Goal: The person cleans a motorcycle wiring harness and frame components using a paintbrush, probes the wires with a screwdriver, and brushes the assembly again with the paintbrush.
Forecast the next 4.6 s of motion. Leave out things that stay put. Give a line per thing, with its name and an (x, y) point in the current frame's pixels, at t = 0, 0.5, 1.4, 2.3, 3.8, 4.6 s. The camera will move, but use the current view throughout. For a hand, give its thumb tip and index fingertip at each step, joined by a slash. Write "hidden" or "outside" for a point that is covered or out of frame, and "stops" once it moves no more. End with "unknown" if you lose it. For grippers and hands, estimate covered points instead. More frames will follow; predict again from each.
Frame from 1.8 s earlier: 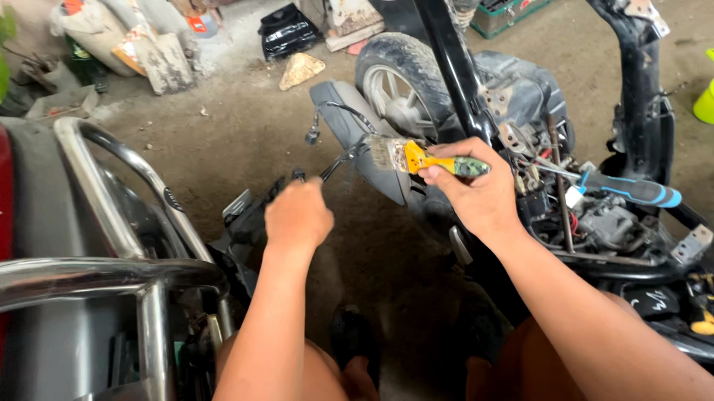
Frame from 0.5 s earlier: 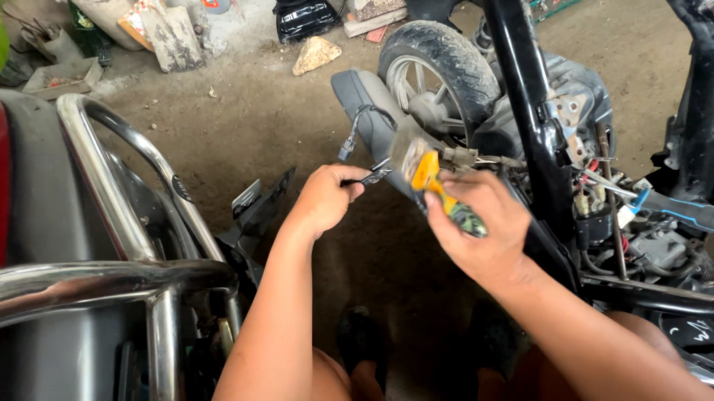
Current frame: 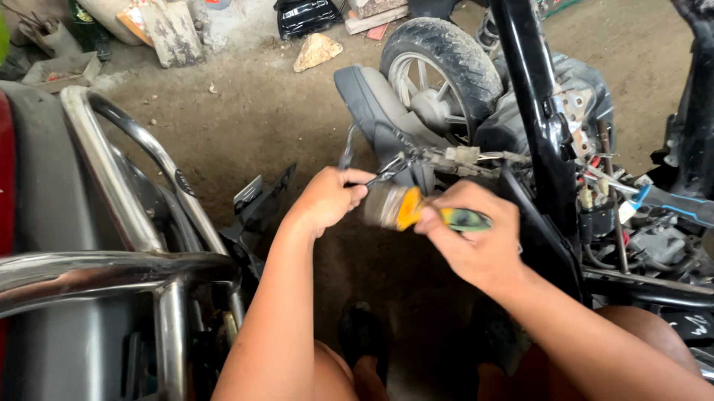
yellow paintbrush with green grip: (417, 211) (403, 222) (396, 241) (457, 177) (461, 154) (431, 170)
left hand: (366, 191)/(376, 183) (360, 191)/(374, 187) (363, 191)/(374, 184) (379, 191)/(385, 182) (391, 200)/(383, 194) (396, 211)/(378, 188)
right hand: (427, 212)/(433, 210) (407, 230)/(417, 223) (400, 253)/(411, 249) (474, 171)/(486, 169) (477, 152)/(499, 145) (437, 150)/(454, 146)

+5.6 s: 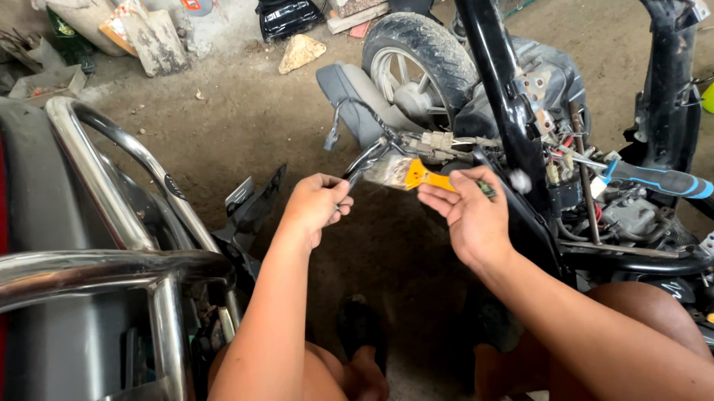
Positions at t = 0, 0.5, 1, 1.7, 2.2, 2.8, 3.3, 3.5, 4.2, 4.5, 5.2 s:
yellow paintbrush with green grip: (424, 177) (395, 208) (425, 172) (402, 208) (398, 205) (419, 171) (422, 187) (454, 135) (395, 168) (387, 166) (415, 164)
black wiring harness with connectors: (359, 166) (361, 166) (356, 171) (361, 172) (359, 170) (356, 171) (358, 168) (359, 165) (366, 162) (361, 165) (346, 176)
left hand: (345, 184)/(346, 189) (342, 186)/(347, 193) (344, 187)/(346, 193) (342, 193)/(342, 197) (342, 190)/(344, 194) (355, 198)/(358, 199) (356, 197)/(352, 193) (367, 202)/(348, 192) (366, 205)/(348, 181) (373, 211)/(342, 166) (345, 196)/(337, 193)
right hand: (456, 174)/(459, 176) (416, 207)/(419, 209) (441, 178)/(449, 181) (422, 202)/(428, 205) (420, 201)/(423, 204) (437, 185)/(450, 182) (443, 181)/(450, 180) (479, 133)/(486, 127) (400, 143)/(410, 148) (390, 146)/(401, 152) (440, 150)/(438, 149)

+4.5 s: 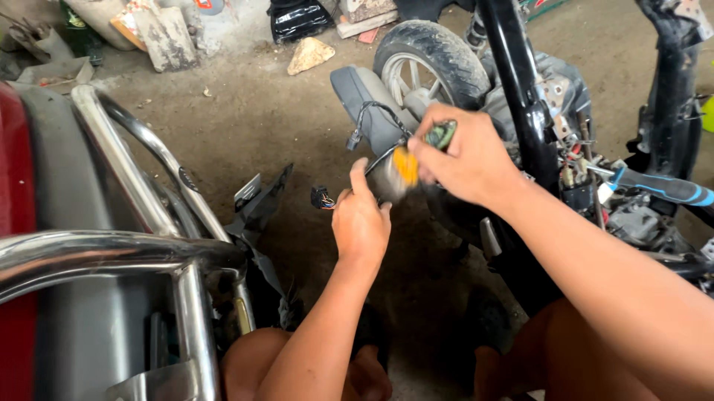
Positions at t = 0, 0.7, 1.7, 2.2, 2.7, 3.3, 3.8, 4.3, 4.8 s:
yellow paintbrush with green grip: (408, 163) (435, 163) (401, 182) (406, 172) (416, 150) (404, 158) (379, 184) (397, 163) (407, 165)
black wiring harness with connectors: (378, 162) (361, 173) (370, 161) (368, 168) (354, 174) (353, 177) (370, 157) (351, 177) (348, 164)
left hand: (387, 207)/(360, 162) (359, 192)/(351, 189) (345, 200)/(336, 190) (341, 215)/(336, 208) (334, 207)/(334, 199) (335, 206)/(336, 197) (334, 205)/(332, 197) (335, 209)/(335, 170) (328, 183)/(334, 179)
right hand: (412, 143)/(423, 150) (460, 150)/(457, 149) (409, 176)/(413, 172) (420, 163)/(429, 154) (426, 148)/(442, 150) (409, 160)/(421, 158) (389, 191)/(400, 186) (399, 182)/(410, 176) (420, 169)/(433, 166)

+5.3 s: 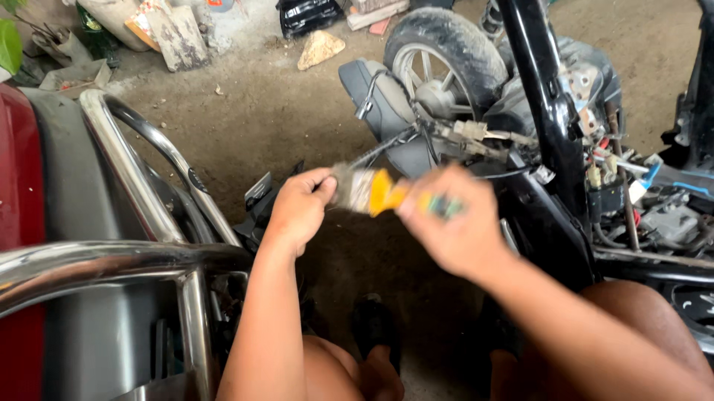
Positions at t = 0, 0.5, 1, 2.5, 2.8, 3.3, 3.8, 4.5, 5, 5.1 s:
yellow paintbrush with green grip: (389, 195) (398, 197) (378, 202) (402, 189) (458, 140) (395, 200) (453, 141) (505, 136) (521, 145) (523, 147)
black wiring harness with connectors: (369, 156) (371, 156) (373, 152) (383, 157) (372, 167) (371, 167) (383, 168) (386, 175) (386, 168) (389, 167)
left hand: (335, 178)/(343, 179) (332, 177)/(342, 177) (331, 175)/(342, 185) (358, 207)/(369, 208) (359, 214)/(358, 202) (352, 212)/(349, 209) (378, 226)/(364, 214) (338, 199)/(390, 195) (326, 208)/(385, 175) (331, 208)/(391, 179)
right hand: (402, 214)/(411, 205) (404, 224)/(409, 219) (401, 232)/(404, 229) (418, 202)/(421, 195) (485, 122)/(500, 113) (406, 196)/(420, 192) (466, 129)/(487, 122) (534, 116)/(549, 116) (550, 125)/(561, 124) (554, 127)/(565, 128)

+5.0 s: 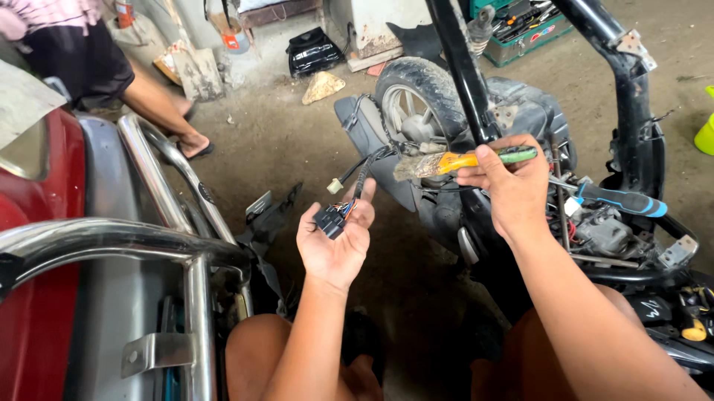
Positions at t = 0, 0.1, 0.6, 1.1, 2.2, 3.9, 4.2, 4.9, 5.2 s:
yellow paintbrush with green grip: (460, 162) (461, 163) (464, 165) (410, 203) (495, 143) (580, 226) stops
black wiring harness with connectors: (361, 178) (363, 177) (381, 197) (377, 188) stops
blue and black screwdriver: (586, 192) (586, 192) (586, 192) (586, 192) (586, 192) (599, 177) (653, 103) (478, 155) (480, 164)
left hand: (314, 207)/(362, 184) (317, 207)/(365, 186) (391, 241)/(402, 235) (365, 237)/(370, 234) (368, 233)/(377, 233) (391, 229)/(398, 212) (389, 232)/(384, 202) (383, 229)/(384, 200) (383, 229)/(384, 201)
right hand: (483, 147)/(493, 147) (485, 149)/(496, 150) (484, 159)/(497, 150) (419, 201)/(431, 191) (525, 131)/(544, 130) (635, 199)/(661, 177) (655, 151)/(697, 118) (526, 135)/(519, 141) (526, 135)/(518, 145)

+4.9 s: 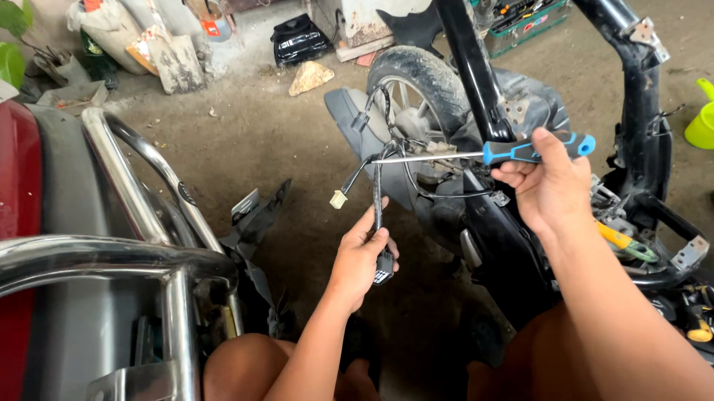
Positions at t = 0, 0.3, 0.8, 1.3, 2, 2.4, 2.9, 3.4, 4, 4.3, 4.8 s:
blue and black screwdriver: (492, 153) (493, 161) (494, 158) (493, 160) (501, 161) (500, 156) (502, 166) (498, 178) (513, 168) (492, 158) (497, 188)
right hand: (543, 132)/(535, 138) (542, 131)/(533, 142) (547, 130)/(538, 141) (547, 129)/(538, 140) (559, 132)/(549, 142) (558, 134)/(547, 145) (561, 137)/(560, 145) (558, 145)/(563, 159) (577, 144)/(581, 157) (533, 157)/(550, 152) (543, 155)/(556, 166)

